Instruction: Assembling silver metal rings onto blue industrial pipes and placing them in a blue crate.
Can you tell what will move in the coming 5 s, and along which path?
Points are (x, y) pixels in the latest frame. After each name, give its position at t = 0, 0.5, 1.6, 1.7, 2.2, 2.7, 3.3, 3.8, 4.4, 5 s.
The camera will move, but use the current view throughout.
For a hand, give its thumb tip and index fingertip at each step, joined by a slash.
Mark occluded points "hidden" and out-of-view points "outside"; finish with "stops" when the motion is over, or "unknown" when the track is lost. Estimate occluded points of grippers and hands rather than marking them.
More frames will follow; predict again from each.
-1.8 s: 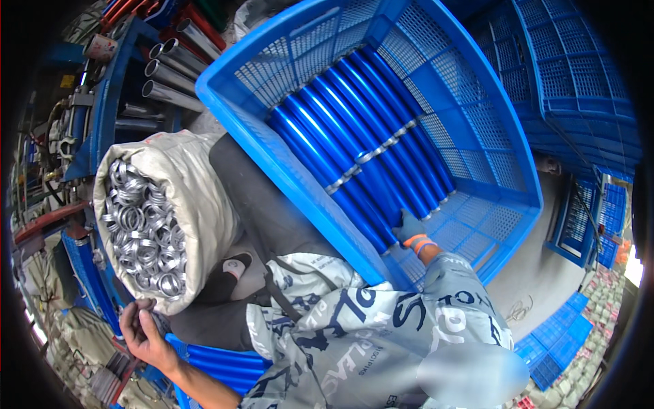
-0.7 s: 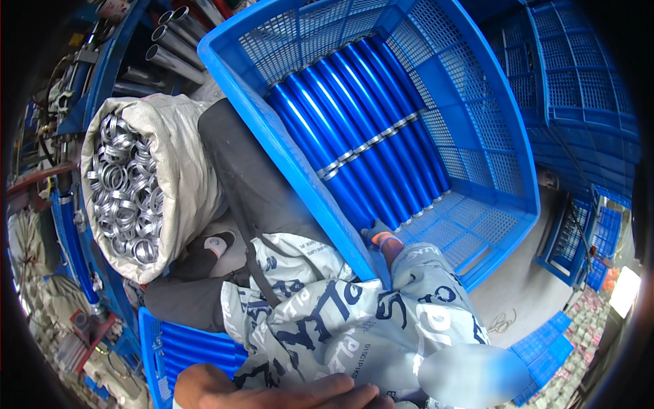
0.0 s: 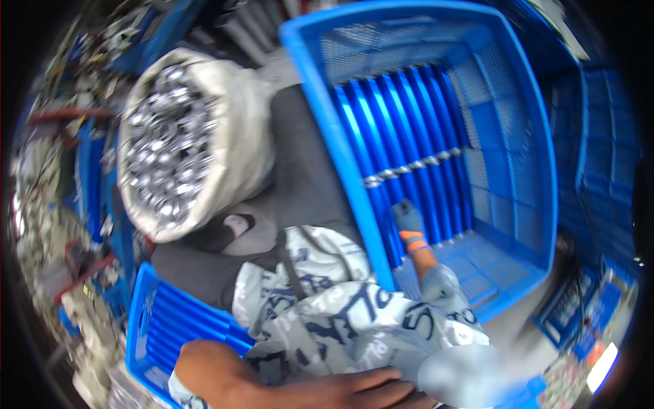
blue metal pipe: (94, 189) (94, 189) (94, 189) (94, 189) (94, 189) (94, 189) (94, 189) (94, 189) (94, 189) (42, 245)
blue metal pipe: hidden hidden outside (160, 407) (132, 325) (119, 312) (126, 329) (130, 311) (125, 317) (115, 302)
silver metal ring: hidden hidden hidden hidden (131, 252) (118, 230) (130, 375) (142, 362) (146, 360) (133, 353)
silver metal ring: hidden hidden hidden hidden hidden hidden hidden (85, 281) (87, 291) (79, 269)
left hand: outside/(445, 399) (239, 303)/(225, 281) outside (179, 402)/(168, 406) (151, 337)/(129, 317) (148, 329)/(126, 314) (127, 346)/(123, 324) (132, 327)/(132, 303) (129, 341)/(128, 316) (119, 301)/(120, 288)
right hand: (384, 213)/(395, 203) (310, 105)/(321, 71) (168, 168)/(168, 162) (160, 193)/(161, 183) (139, 272)/(117, 225) (141, 195)/(126, 180) (164, 184)/(163, 179) (142, 253)/(124, 214) (84, 232)/(79, 214) (55, 219)/(40, 204)

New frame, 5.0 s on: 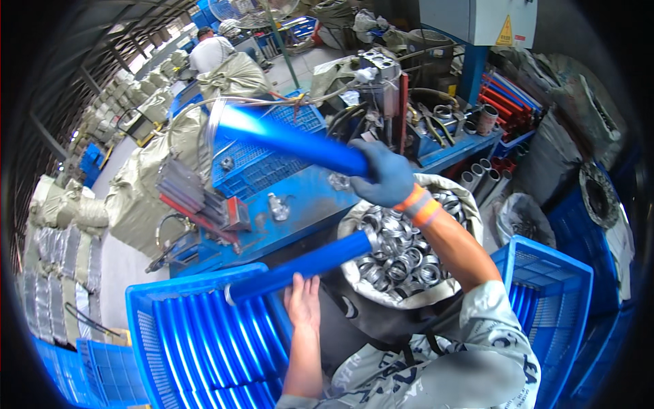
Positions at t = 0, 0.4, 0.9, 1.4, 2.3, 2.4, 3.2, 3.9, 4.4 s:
blue metal pipe: (296, 141) (575, 212) (436, 270) (398, 330) (397, 342) (395, 342) (415, 326) (418, 312) (530, 377)
blue metal pipe: (301, 268) (316, 176) stops
silver metal ring: (229, 296) (257, 204) (263, 205) (263, 205) (263, 205) (263, 205) (263, 205) (263, 205) hidden
silver metal ring: (372, 239) (380, 153) (386, 174) (386, 174) (386, 174) (386, 174) (386, 174) (386, 174) hidden
left hand: (303, 271)/(305, 262) (318, 168)/(322, 176) (346, 223)/(372, 208) (394, 313)/(373, 267) (385, 306)/(374, 274) (396, 313)/(376, 279) (402, 324)/(381, 280) (379, 292)/(370, 274) (325, 227)/(317, 218)
right hand: (371, 175)/(371, 144) (531, 290)/(522, 250) (443, 344)/(446, 316) (405, 353)/(416, 325) (425, 357)/(391, 360) (414, 352)/(389, 348) (407, 355)/(402, 323) (444, 352)/(432, 313) (513, 388)/(528, 382)

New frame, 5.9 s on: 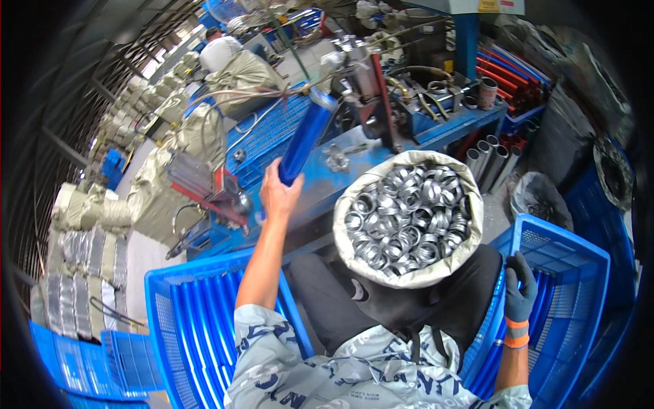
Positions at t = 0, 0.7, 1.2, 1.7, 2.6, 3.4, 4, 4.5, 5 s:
blue metal pipe: (295, 155) (505, 370) (460, 365) hidden hidden hidden hidden hidden hidden
blue metal pipe: hidden hidden hidden hidden (182, 354) (334, 315) (344, 318) (264, 292) (301, 281)
left hand: (303, 175)/(285, 161) (313, 213)/(305, 203) (293, 217)/(280, 199) (356, 278)/(347, 266) (197, 359)/(183, 360) (361, 341)/(334, 281) (365, 343)/(345, 289) (190, 253)/(213, 232) (300, 282)/(307, 256)
right hand: (509, 275)/(516, 255) (491, 386)/(503, 384) (451, 388)/(461, 388) (524, 295)/(526, 287) (391, 233)/(387, 211) (359, 376)/(328, 254) (346, 357)/(332, 266) (414, 248)/(420, 244) (402, 232)/(396, 212)

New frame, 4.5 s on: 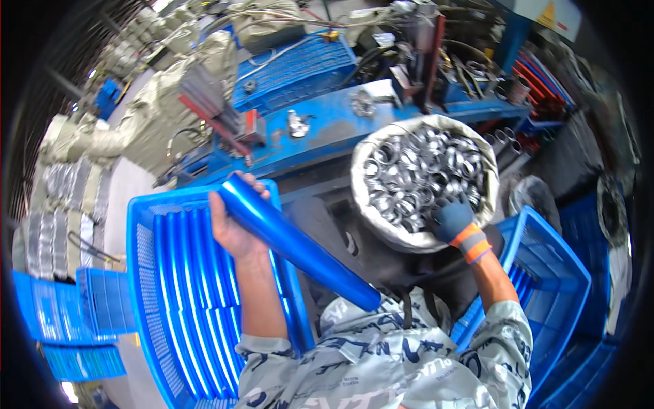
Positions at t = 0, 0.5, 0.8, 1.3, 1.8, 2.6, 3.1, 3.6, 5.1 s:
blue metal pipe: (296, 248) (343, 239) (348, 217) (344, 234) (347, 226) (333, 210) (329, 200) (335, 137) (323, 101)
silver metal ring: hidden (434, 198) (443, 206) (425, 218) (414, 202) (239, 220) (230, 210) (254, 156) (263, 122)
silver metal ring: hidden hidden hidden hidden hidden (418, 197) (415, 190) (406, 123) hidden
left hand: (208, 195)/(241, 172) (346, 242)/(347, 213) (343, 228)/(348, 191) (340, 248)/(357, 213) (341, 239)/(350, 204) (298, 211)/(312, 202) (298, 203)/(309, 193) (311, 140)/(319, 135) (186, 271)/(167, 272)
right hand: (433, 221)/(437, 218) (437, 204)/(433, 183) (451, 217)/(436, 188) (424, 238)/(422, 198) (422, 210)/(417, 181) (423, 211)/(421, 188) (416, 205)/(417, 178) (426, 205)/(430, 194) (424, 203)/(424, 203)

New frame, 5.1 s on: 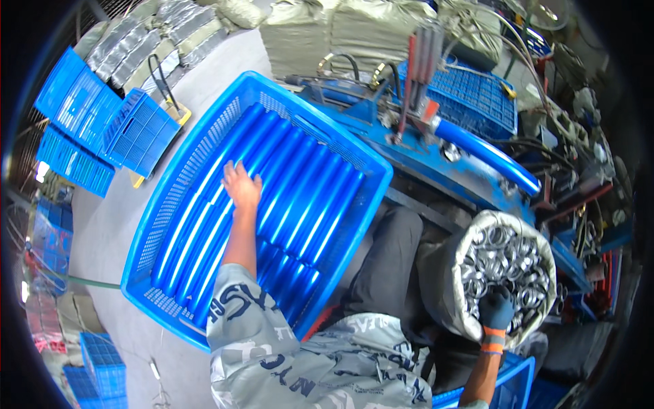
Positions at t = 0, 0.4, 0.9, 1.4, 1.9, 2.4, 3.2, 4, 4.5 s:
blue metal pipe: hidden hidden (275, 123) (485, 274) (489, 279) (486, 272) (486, 268) (492, 266) (491, 258)
silver metal ring: hidden hidden hidden (510, 293) (508, 301) (500, 274) (385, 168) (377, 187) (374, 183)
left hand: (260, 177)/(241, 163) (241, 158)/(216, 151) (281, 157)/(267, 132) (434, 262)/(459, 244) (438, 267)/(467, 250) (440, 269)/(459, 247) (449, 243)/(455, 229) stops
right hand: (492, 297)/(492, 298) (493, 295)/(496, 289) (510, 293)/(521, 281) (514, 312)/(527, 281) (506, 319)/(524, 290) (521, 302)/(538, 277) (501, 295)/(513, 287) (520, 312)/(524, 287) (510, 303)/(526, 276)

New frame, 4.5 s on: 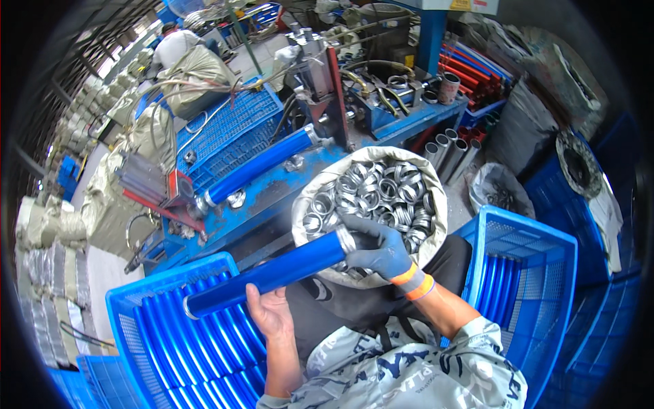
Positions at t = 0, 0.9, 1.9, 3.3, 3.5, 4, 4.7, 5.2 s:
blue metal pipe: (257, 166) (262, 164) (535, 187) hidden hidden hidden hidden hidden
blue metal pipe: (268, 276) (225, 264) (254, 166) stops
blue metal pipe: hidden hidden hidden hidden hidden hidden (132, 310) (255, 278)
silver metal ring: (190, 308) (179, 313) (204, 202) hidden (205, 188) stops
silver metal ring: (345, 241) (267, 215) (312, 134) hidden (306, 130) stops
left hand: (251, 287)/(256, 268) (207, 284)/(219, 267) (253, 159)/(262, 168) (213, 296)/(201, 302) (235, 317)/(220, 323) (170, 333)/(155, 340) (151, 318)/(137, 320) (247, 296)/(243, 268)
right hand: (350, 261)/(348, 221) (284, 156)/(276, 137) (512, 249)/(529, 228) (493, 321)/(497, 319) (490, 247)/(492, 234) (338, 237)/(325, 210) (358, 246)/(360, 234) (347, 247)/(333, 238)

